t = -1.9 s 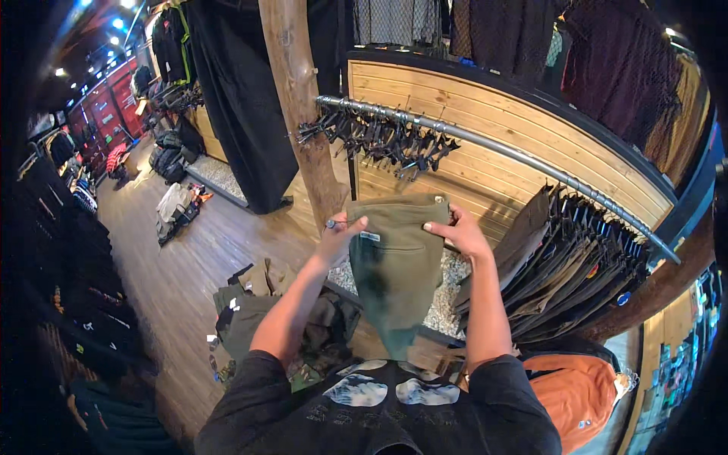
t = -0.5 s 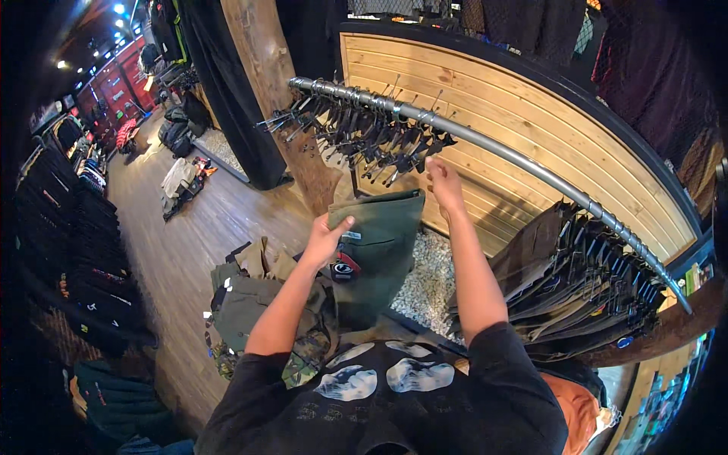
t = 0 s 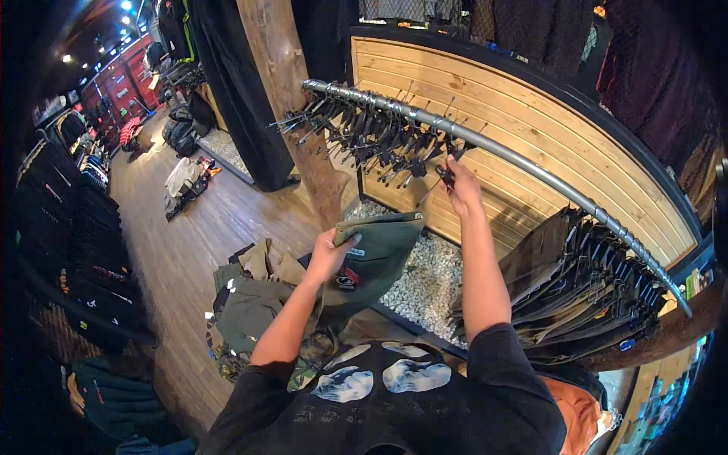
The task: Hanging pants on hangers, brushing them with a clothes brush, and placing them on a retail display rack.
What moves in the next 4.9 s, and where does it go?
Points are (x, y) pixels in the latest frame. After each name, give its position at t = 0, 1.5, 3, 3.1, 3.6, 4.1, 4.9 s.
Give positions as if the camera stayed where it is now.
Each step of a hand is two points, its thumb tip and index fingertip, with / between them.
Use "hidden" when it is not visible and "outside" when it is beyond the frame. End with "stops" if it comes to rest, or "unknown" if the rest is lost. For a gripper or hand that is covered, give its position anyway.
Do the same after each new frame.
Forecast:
olive green pants: (370, 262) (343, 287) (333, 272) (332, 271) (335, 266) (340, 263) (343, 270)
black clip hanger: (450, 163) (367, 214) (333, 211) (331, 212) (341, 216) (354, 216) (361, 220)
left hand: (358, 237)/(360, 233) (344, 232)/(344, 230) (329, 231)/(333, 219) (324, 232)/(330, 218) (328, 234)/(326, 230) (329, 230)/(331, 219) (345, 242)/(345, 226)
right hand: (450, 158)/(446, 165) (360, 217)/(362, 225) (338, 219)/(343, 202) (339, 220)/(341, 202) (352, 227)/(350, 208) (357, 231)/(360, 214) (359, 228)/(361, 212)

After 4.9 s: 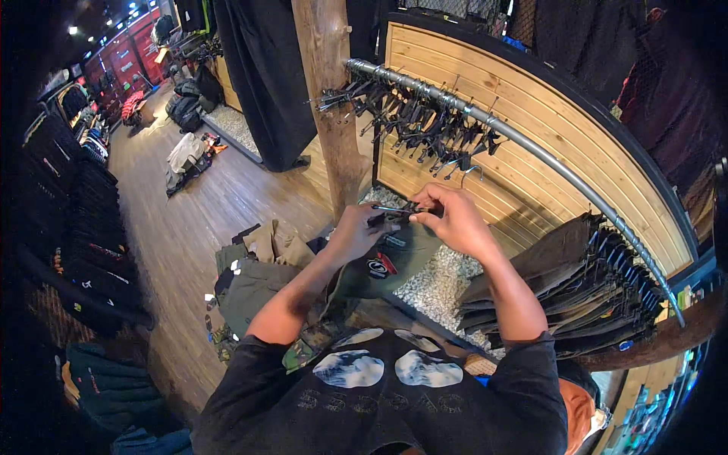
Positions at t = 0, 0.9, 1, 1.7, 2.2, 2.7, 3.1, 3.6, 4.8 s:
olive green pants: (392, 259) (393, 267) (393, 267) (391, 249) (384, 249) (395, 247) (403, 249) (410, 246) (413, 253)
black clip hanger: (419, 209) (417, 212) (417, 212) (417, 186) (408, 183) (403, 168) (404, 174) (414, 166) (422, 165)
left hand: (392, 231)/(393, 214) (400, 224)/(393, 209) (397, 227)/(392, 210) (360, 199)/(360, 182) (347, 191)/(343, 178) (352, 191)/(349, 179) (345, 207)/(341, 199) (432, 178)/(435, 160) (438, 169)/(436, 159)
right hand: (418, 218)/(420, 202) (414, 221)/(416, 207) (412, 222)/(415, 207) (450, 216)/(463, 192) (439, 206)/(436, 192) (453, 200)/(466, 183) (440, 197)/(439, 187) (437, 193)/(437, 182) (449, 194)/(452, 187)

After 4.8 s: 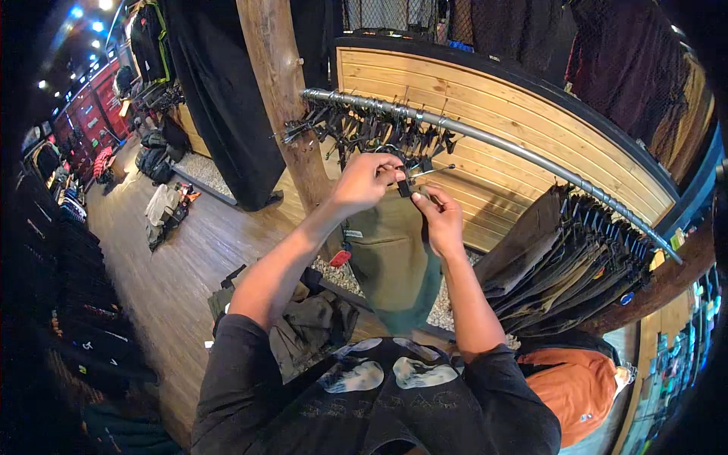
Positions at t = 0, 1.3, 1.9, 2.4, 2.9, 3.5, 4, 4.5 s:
olive green pants: (392, 256) (397, 263) (429, 280) (470, 296) (500, 259) (511, 221) (502, 238) (489, 251)
black clip hanger: (387, 176) (401, 198) (450, 210) (489, 224) (536, 206) (539, 191) stops
left hand: (399, 175)/(397, 166) (394, 206)/(393, 198) (444, 220)/(439, 206) (491, 238)/(487, 226) (507, 209)/(515, 200) (499, 210)/(504, 190) (496, 216)/(497, 214) (449, 254)/(453, 250)
right hand: (415, 196)/(417, 189) (439, 212)/(438, 207) (484, 228)/(478, 226) (493, 260)/(496, 242) (531, 228)/(535, 215) (532, 229)/(551, 221) (513, 253)/(514, 255) (469, 294)/(473, 291)

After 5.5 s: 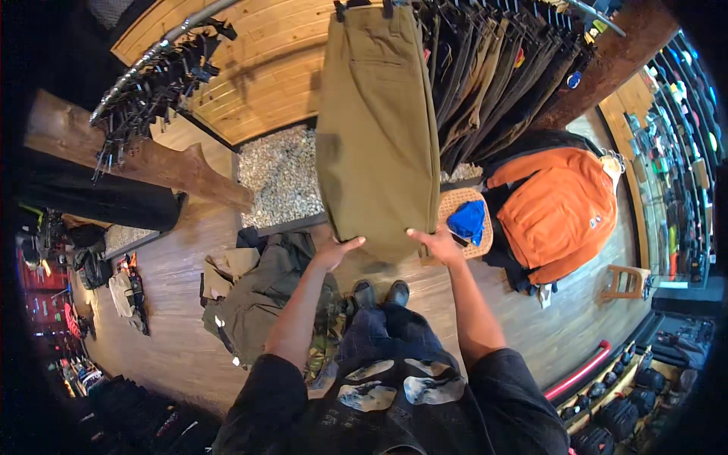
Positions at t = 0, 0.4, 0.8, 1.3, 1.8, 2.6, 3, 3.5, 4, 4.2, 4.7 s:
olive green pants: (378, 136) (379, 151) (368, 168) (377, 167) (379, 175) (362, 192) (370, 193) (373, 220) (379, 241) (377, 247) (393, 262)
wooden clothes brush: (457, 239) (457, 239) (453, 237) (454, 232) (400, 237) (426, 257) (407, 290) (387, 310) (402, 301) (436, 293) (420, 343)
left hand: (359, 240)/(357, 227) (358, 271)/(359, 262) (357, 252)/(354, 250) (363, 252)/(359, 245) (366, 291)/(367, 279) (341, 305)/(346, 288) (353, 332)/(358, 317) (366, 344)/(372, 329) (370, 350)/(375, 336) (368, 354)/(373, 341) (377, 375)/(381, 361)
right hand: (412, 232)/(415, 227) (407, 253)/(406, 246) (447, 249)/(456, 235) (456, 235)/(463, 228) (411, 255)/(408, 245) (435, 274)/(432, 263) (420, 300)/(412, 289) (403, 320)/(409, 305) (415, 311)/(419, 301) (444, 303)/(443, 292) (432, 347)/(429, 331)

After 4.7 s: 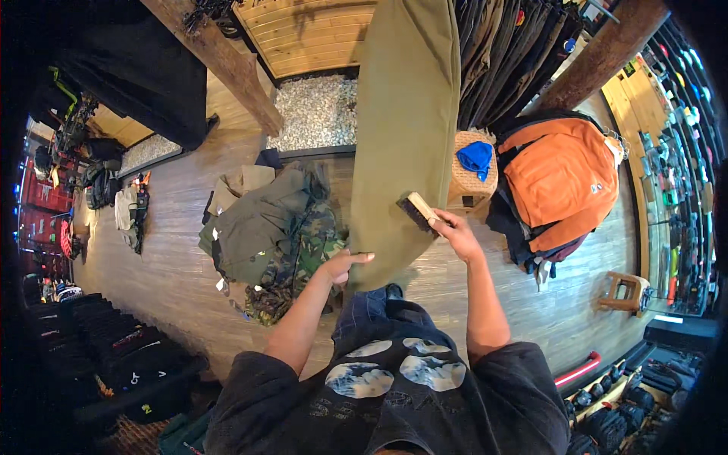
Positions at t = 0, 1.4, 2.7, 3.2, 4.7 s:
olive green pants: (406, 131) (383, 160) (380, 168) (362, 170) (410, 58)
wooden clothes brush: (421, 212) (427, 232) (404, 232) (348, 267) (383, 196)
left hand: (370, 254)/(375, 248) (330, 260)/(343, 256) (352, 285)/(356, 276) (337, 285)/(339, 278) (389, 109)/(370, 95)
right hand: (432, 221)/(431, 212) (421, 240)/(409, 235) (387, 249)/(394, 240) (365, 276)/(370, 265) (393, 207)/(395, 192)

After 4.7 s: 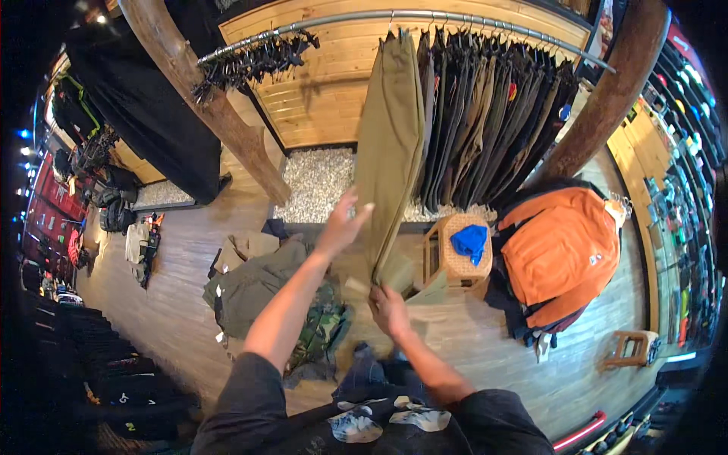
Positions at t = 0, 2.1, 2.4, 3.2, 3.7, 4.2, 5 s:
olive green pants: (390, 154) (368, 73) (378, 96) (380, 102) (371, 96) (372, 95) (372, 102)
black clip hanger: (392, 34) (365, 25) (372, 37) (365, 35) stops
wooden clothes brush: (362, 290) (414, 67) (419, 79) (399, 70) (398, 65) (401, 67) (398, 101)
left hand: (367, 209)/(353, 192) (358, 57)/(359, 49) (350, 70)/(352, 75) (348, 91)/(353, 93) (347, 87)/(352, 94) (352, 83)/(362, 86) (347, 105)/(356, 110)
right hand: (372, 301)/(374, 287) (413, 69)/(412, 74) (419, 82)/(419, 87) (396, 81)/(404, 75) (386, 78)/(393, 73) (397, 81)/(404, 77) (396, 110)/(403, 108)

